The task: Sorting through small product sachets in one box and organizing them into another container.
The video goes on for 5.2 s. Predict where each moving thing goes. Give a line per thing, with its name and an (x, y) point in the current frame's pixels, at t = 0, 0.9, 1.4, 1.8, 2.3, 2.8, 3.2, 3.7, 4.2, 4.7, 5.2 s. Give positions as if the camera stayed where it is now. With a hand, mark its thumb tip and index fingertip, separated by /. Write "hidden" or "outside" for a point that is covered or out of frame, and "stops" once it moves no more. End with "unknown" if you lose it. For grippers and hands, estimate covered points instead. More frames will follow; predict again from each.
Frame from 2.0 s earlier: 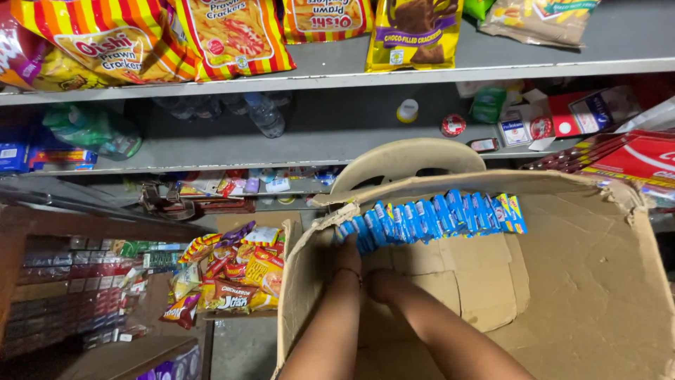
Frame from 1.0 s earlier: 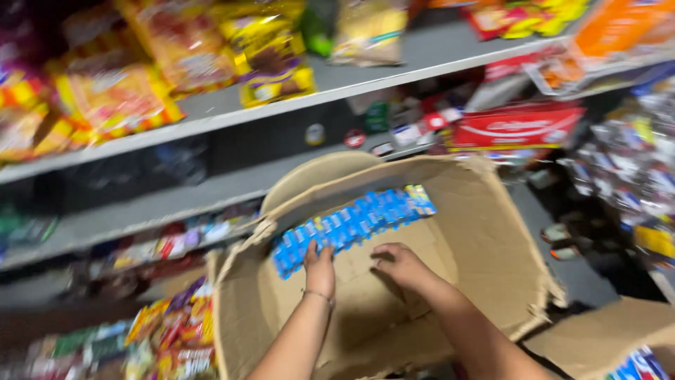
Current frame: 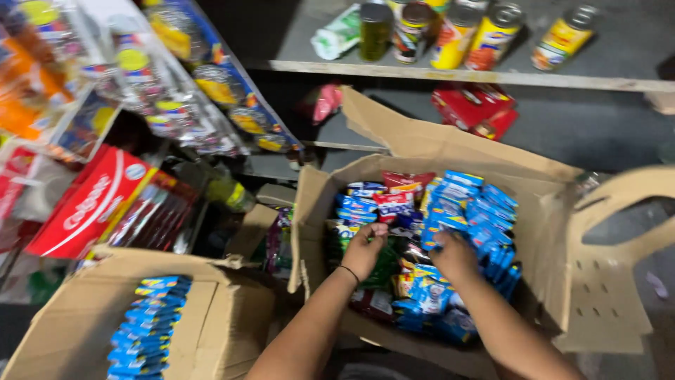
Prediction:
bunch of blue milk sachets: (449, 209) (433, 224) (465, 224) (467, 218) (480, 216) (460, 227) (462, 224) (464, 221) (452, 226) (451, 216) (367, 218)
left hand: (382, 236)/(384, 229) (417, 236)/(414, 213) (434, 246)/(442, 228) (430, 204)/(451, 207) (435, 218)/(452, 208) (430, 203)/(450, 202) (421, 207)/(448, 217) (424, 193)/(440, 197) (412, 197)/(443, 202) (404, 209)/(426, 207) (312, 219)/(343, 211)
right hand: (430, 250)/(435, 235) (442, 230)/(441, 222) (472, 219)/(470, 213) (485, 205)/(484, 200) (495, 208)/(488, 197) (456, 229)/(463, 212) (463, 226)/(479, 201) (484, 215)/(500, 192) (474, 218)/(461, 204) (495, 205)/(464, 190) (386, 218)/(377, 196)

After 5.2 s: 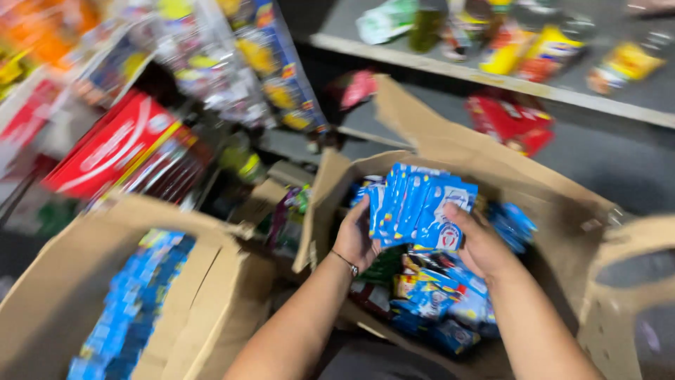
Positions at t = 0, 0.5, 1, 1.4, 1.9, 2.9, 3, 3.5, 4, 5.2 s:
bunch of blue milk sachets: (420, 208) outside (61, 349) (124, 296) (133, 286) (338, 235) stops
bunch of blue milk sachets: (510, 226) (510, 226) (510, 226) (510, 226) (510, 226) (510, 226) (510, 226) (496, 234) (544, 236) (559, 263)
left hand: (363, 198)/(393, 197) (124, 290)/(130, 271) (151, 324)/(173, 318) (194, 300)/(192, 303) (191, 298)/(181, 295) (392, 233)/(399, 221) (412, 241)/(419, 232) (460, 267)/(454, 248) (510, 257)/(505, 261) (511, 246)/(525, 236)
right hand: (448, 209)/(435, 188) (169, 226)/(155, 228) (168, 279)/(159, 306) (203, 254)/(199, 268) (221, 247)/(231, 263) (423, 238)/(422, 229) (442, 260)/(453, 243) (487, 254)/(495, 243) (518, 268)/(526, 249) (554, 261)/(548, 250)

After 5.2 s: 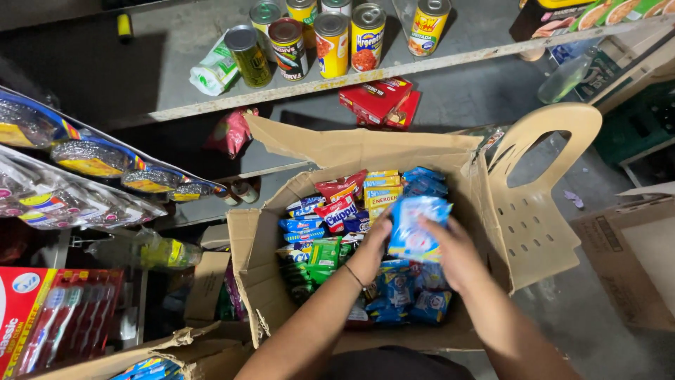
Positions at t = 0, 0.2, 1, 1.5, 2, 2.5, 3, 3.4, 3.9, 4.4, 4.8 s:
bunch of blue milk sachets: (419, 227) (440, 211) (418, 221) (419, 226) (413, 223) (417, 219) (401, 241) (420, 207) (412, 212) (326, 241) (126, 361)
left hand: (393, 224)/(401, 207) (402, 251)/(406, 236) (372, 213)/(390, 192) (377, 214)/(390, 210) (367, 220)/(389, 207) (370, 216)/(381, 214) (357, 209)/(385, 212) (362, 225)/(376, 213) (344, 211)/(374, 208) (287, 245)/(295, 236) outside/(118, 362)
right hand: (425, 219)/(420, 211) (460, 193)/(441, 187) (429, 210)/(420, 200) (435, 211)/(424, 202) (434, 210)/(411, 206) (459, 195)/(427, 192) (426, 219)/(399, 221) (457, 174)/(429, 176) (457, 182)/(438, 195) (326, 215)/(317, 196) (114, 326)/(114, 341)

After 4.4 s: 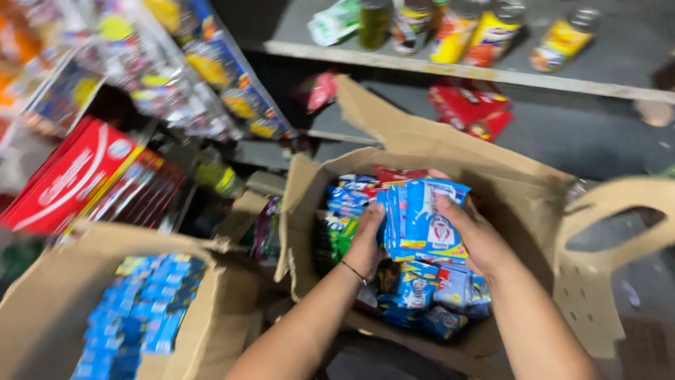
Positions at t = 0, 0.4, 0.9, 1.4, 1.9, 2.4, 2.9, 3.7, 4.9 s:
bunch of blue milk sachets: (423, 221) (235, 235) outside outside (153, 372) (145, 366) (131, 368) (136, 344) (155, 260)
left hand: (379, 207)/(385, 203) (190, 253)/(210, 239) outside outside outside outside outside (146, 356)/(137, 379) (123, 325)/(120, 317)
right hand: (442, 196)/(432, 174) (228, 209)/(218, 221) (57, 347)/outside (139, 350)/(149, 377) (176, 310)/(172, 314) (166, 289)/(157, 303) (141, 282)/(125, 299) (134, 307)/(109, 330) (220, 225)/(203, 236)

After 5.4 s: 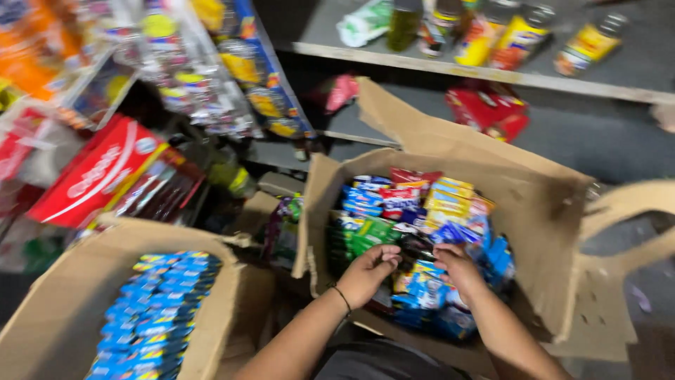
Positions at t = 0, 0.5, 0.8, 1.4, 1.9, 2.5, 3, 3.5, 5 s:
dark blue Nestea sachets: (454, 236) (447, 226) (446, 229) (434, 246) (435, 232) (363, 224) (176, 319) outside outside
left hand: (392, 264)/(397, 252) (422, 266)/(425, 259) (423, 241)/(412, 212) (438, 234)/(439, 223) (433, 220)/(433, 207) (344, 220)/(334, 211) (152, 341)/(149, 330) outside (176, 299)/(180, 290)
right hand: (436, 251)/(431, 248) (441, 243)/(447, 234) (457, 238)/(457, 234) (462, 239)/(458, 228) (468, 227)/(467, 220) (367, 235)/(371, 219) (170, 342)/(166, 324) outside (268, 288)/(261, 282)

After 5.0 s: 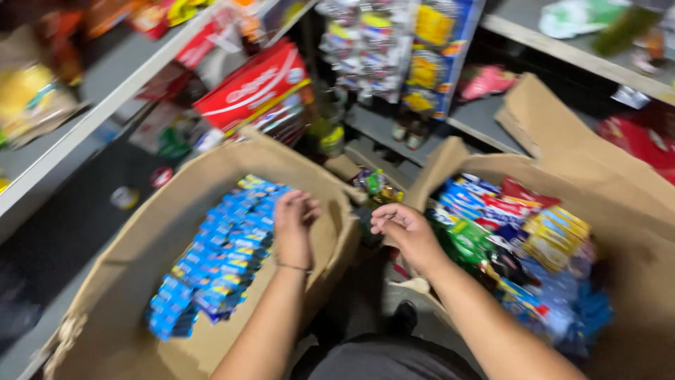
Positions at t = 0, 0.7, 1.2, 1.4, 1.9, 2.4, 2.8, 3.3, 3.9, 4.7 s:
small bunch of blue milk sachets: (591, 311) (583, 275) (579, 254) (549, 259) (588, 248) (548, 260) (531, 253) (595, 239) (467, 218) (201, 313)
left hand: (295, 203)/(299, 196) (534, 224)/(537, 225) (563, 246)/(563, 251) (557, 239)/(563, 245) (555, 245)/(573, 211) (554, 218)/(569, 219) (569, 215)/(569, 208) (572, 225)/(571, 214) (482, 230)/(469, 181) (170, 336)/(152, 348)
right hand: (382, 224)/(375, 217) (586, 274)/(605, 284) (568, 254)/(576, 256) (557, 256)/(575, 255) (651, 248)/(668, 252) (652, 250)/(651, 246) (583, 241)/(619, 233) outside (520, 208)/(520, 176) (173, 345)/(178, 304)

